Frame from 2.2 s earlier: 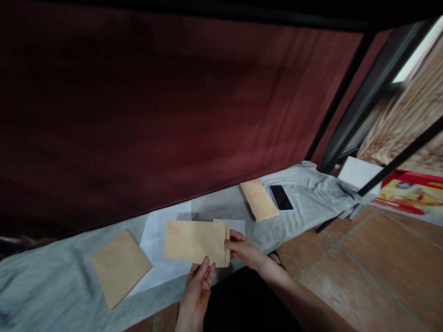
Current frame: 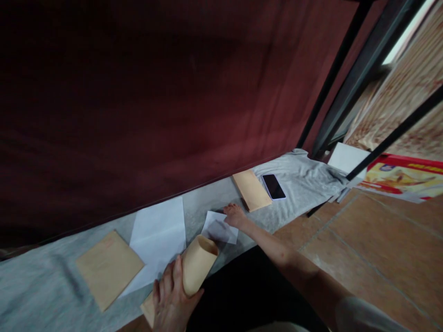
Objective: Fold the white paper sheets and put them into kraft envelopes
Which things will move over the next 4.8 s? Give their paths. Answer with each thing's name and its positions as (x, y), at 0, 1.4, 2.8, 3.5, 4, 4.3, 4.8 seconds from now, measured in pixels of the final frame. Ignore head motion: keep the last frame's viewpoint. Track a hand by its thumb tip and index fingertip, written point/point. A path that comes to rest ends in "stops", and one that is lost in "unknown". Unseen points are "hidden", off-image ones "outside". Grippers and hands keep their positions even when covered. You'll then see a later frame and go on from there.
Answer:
kraft envelope: (181, 279) (186, 271) (206, 251) (216, 219) (215, 220) (215, 219) (217, 225)
left hand: (194, 285)/(178, 258) (201, 273)/(186, 250) (217, 258)/(218, 235) (221, 252)/(228, 229) (222, 247)/(226, 239) (218, 248)/(224, 237) (219, 210)/(217, 201)
right hand: (221, 220)/(224, 217) (233, 223)/(233, 219) (232, 228)/(230, 227) (232, 235)/(233, 233) (239, 241)/(234, 238) (232, 247)/(224, 237) (229, 255)/(222, 237)

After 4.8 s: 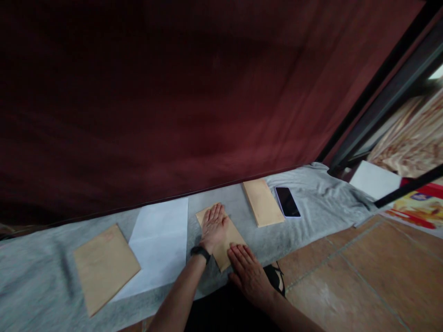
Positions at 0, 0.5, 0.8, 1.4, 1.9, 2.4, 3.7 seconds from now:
kraft envelope: (221, 236) (220, 229) (220, 231) (221, 230) (233, 227) (228, 228) (229, 230)
left hand: (225, 219)/(224, 208) (228, 250)/(228, 233) (223, 272)/(225, 254) (223, 257)/(210, 236) (234, 247)/(221, 235) (222, 250)/(218, 236) (234, 220)/(232, 208)
right hand: (232, 275)/(227, 252) (233, 273)/(225, 256) (232, 272)/(226, 254) (229, 269)/(227, 248) (246, 243)/(244, 247) (240, 265)/(236, 247) (242, 260)/(236, 248)

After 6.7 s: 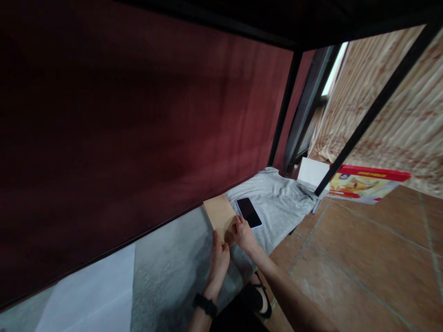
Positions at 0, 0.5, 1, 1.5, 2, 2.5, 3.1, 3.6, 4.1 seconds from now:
white paper sheet: (93, 300) (93, 300) outside outside outside outside outside (110, 308) (119, 303)
right hand: (236, 228)/(232, 220) (236, 228)/(232, 215) (213, 287)/(205, 272) (212, 288)/(206, 274) (187, 297)/(181, 279) (179, 325)/(174, 300) outside (174, 251)/(172, 245) (161, 294)/(157, 276)

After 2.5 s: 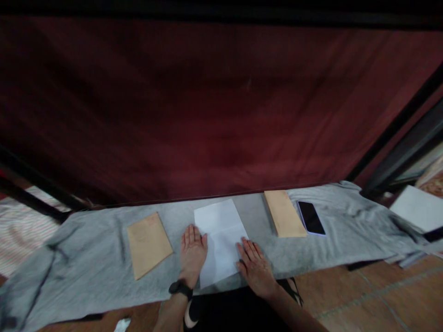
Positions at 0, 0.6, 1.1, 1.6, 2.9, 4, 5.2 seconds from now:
white paper sheet: (221, 240) (222, 244) (222, 223) (222, 224) (235, 221) (246, 224) (250, 251)
left hand: (206, 238)/(202, 227) (222, 299)/(225, 261) (205, 238)/(203, 229) (208, 234)/(197, 228) unknown
right hand: (238, 263)/(237, 246) (248, 273)/(238, 270) (242, 213)/(240, 209) (227, 237)/(226, 224) (242, 241)/(238, 233) (252, 237)/(252, 229) (262, 244)/(261, 244)

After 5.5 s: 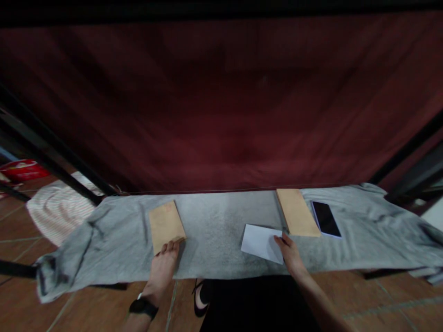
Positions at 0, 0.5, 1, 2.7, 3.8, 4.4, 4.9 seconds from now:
white paper sheet: (262, 243) (267, 241) (267, 238) (274, 240) (274, 240) (271, 240) (269, 239)
kraft envelope: (167, 228) (216, 232) (218, 233) (228, 242) (221, 236) (215, 237) (216, 237)
left hand: (170, 253)/(180, 246) (238, 244)/(240, 231) (224, 260)/(234, 228) (233, 259)/(239, 226) (226, 251)/(231, 221) (219, 254)/(223, 223) (219, 254)/(225, 222)
right hand: (275, 237)/(273, 238) (281, 237)/(279, 237) (278, 243)/(279, 226) (256, 240)/(253, 233) (257, 232)/(251, 234) (264, 246)/(267, 231) (277, 244)/(274, 231)

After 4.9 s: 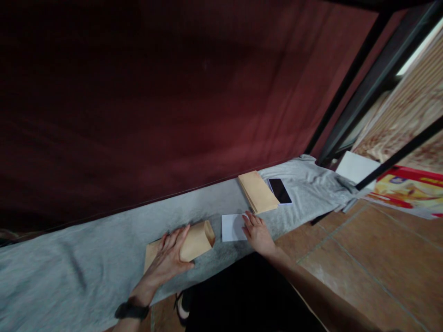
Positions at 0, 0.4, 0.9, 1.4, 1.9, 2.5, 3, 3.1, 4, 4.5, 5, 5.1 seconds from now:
white paper sheet: (237, 227) (240, 230) (237, 228) (239, 229) (235, 229) (235, 226) (234, 227) (234, 226) (238, 225) (240, 239) stops
kraft envelope: (180, 247) (179, 245) (178, 242) stops
left hand: (189, 262)/(189, 227) (190, 260)/(192, 226) (189, 256)/(194, 222) (188, 258)/(193, 223) (187, 256)/(191, 222) (240, 240)/(230, 224) unknown
right hand: (245, 229)/(241, 218) (242, 219)/(237, 218) (242, 243)/(234, 235) (228, 235)/(225, 222) (235, 238)/(236, 222) (245, 238)/(244, 222) (251, 231)/(247, 219) (251, 233)/(247, 219) (257, 221)/(256, 210) (262, 252)/(250, 241) (265, 254)/(248, 240) (265, 253)/(248, 240)

